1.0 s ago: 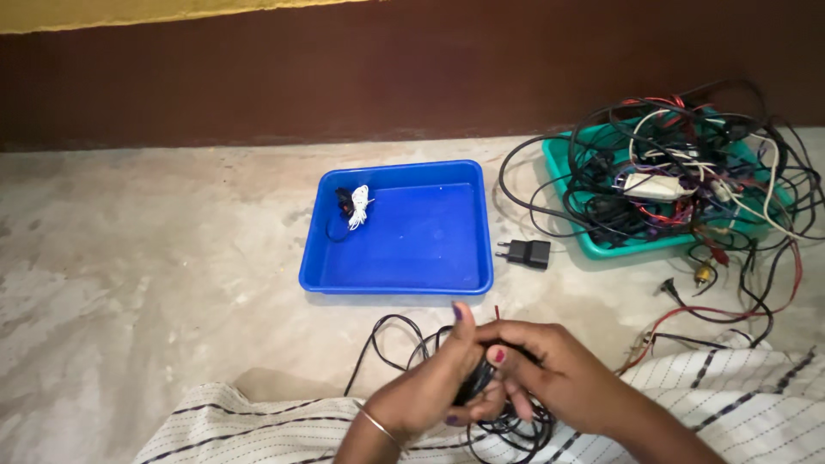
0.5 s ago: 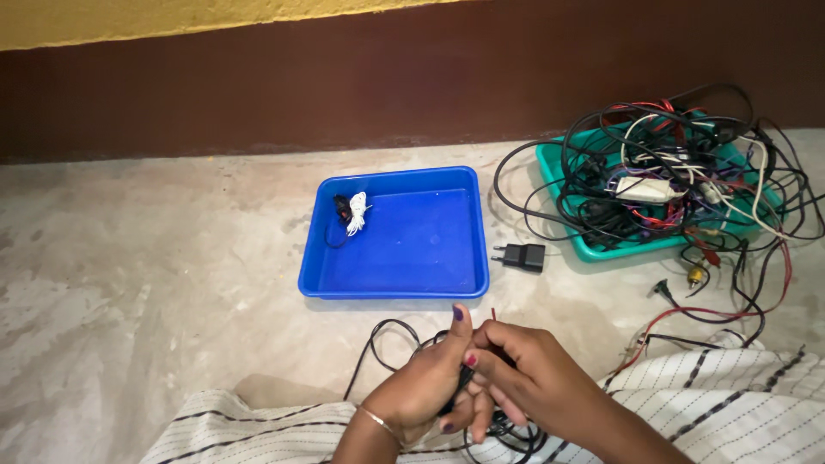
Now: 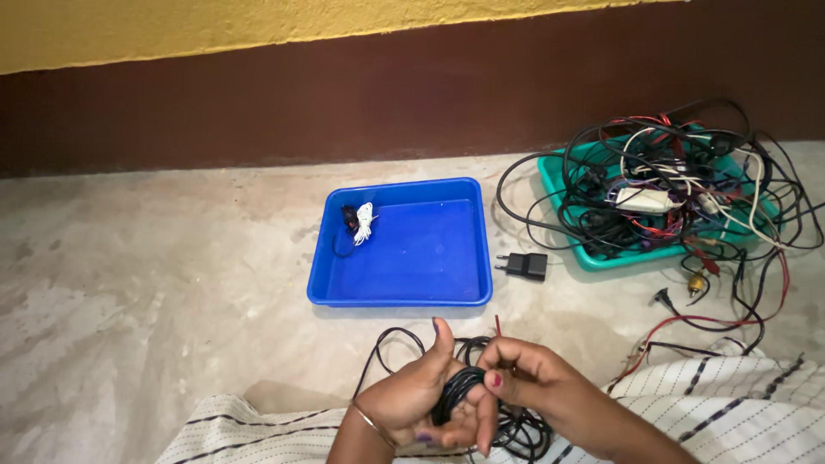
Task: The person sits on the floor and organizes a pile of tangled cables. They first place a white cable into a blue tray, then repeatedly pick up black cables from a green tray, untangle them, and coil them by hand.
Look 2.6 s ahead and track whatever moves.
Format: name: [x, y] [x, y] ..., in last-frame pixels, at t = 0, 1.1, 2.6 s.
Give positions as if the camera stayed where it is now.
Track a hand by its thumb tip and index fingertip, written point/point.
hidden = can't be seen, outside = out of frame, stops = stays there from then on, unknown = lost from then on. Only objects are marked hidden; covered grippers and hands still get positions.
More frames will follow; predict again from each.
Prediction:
coiled black cable: [458, 391] [476, 377] [491, 387]
left hand: [431, 320]/[471, 453] [471, 323]/[486, 385] [483, 317]/[492, 358]
right hand: [484, 375]/[475, 386] [489, 363]/[496, 381] [489, 362]/[488, 352]

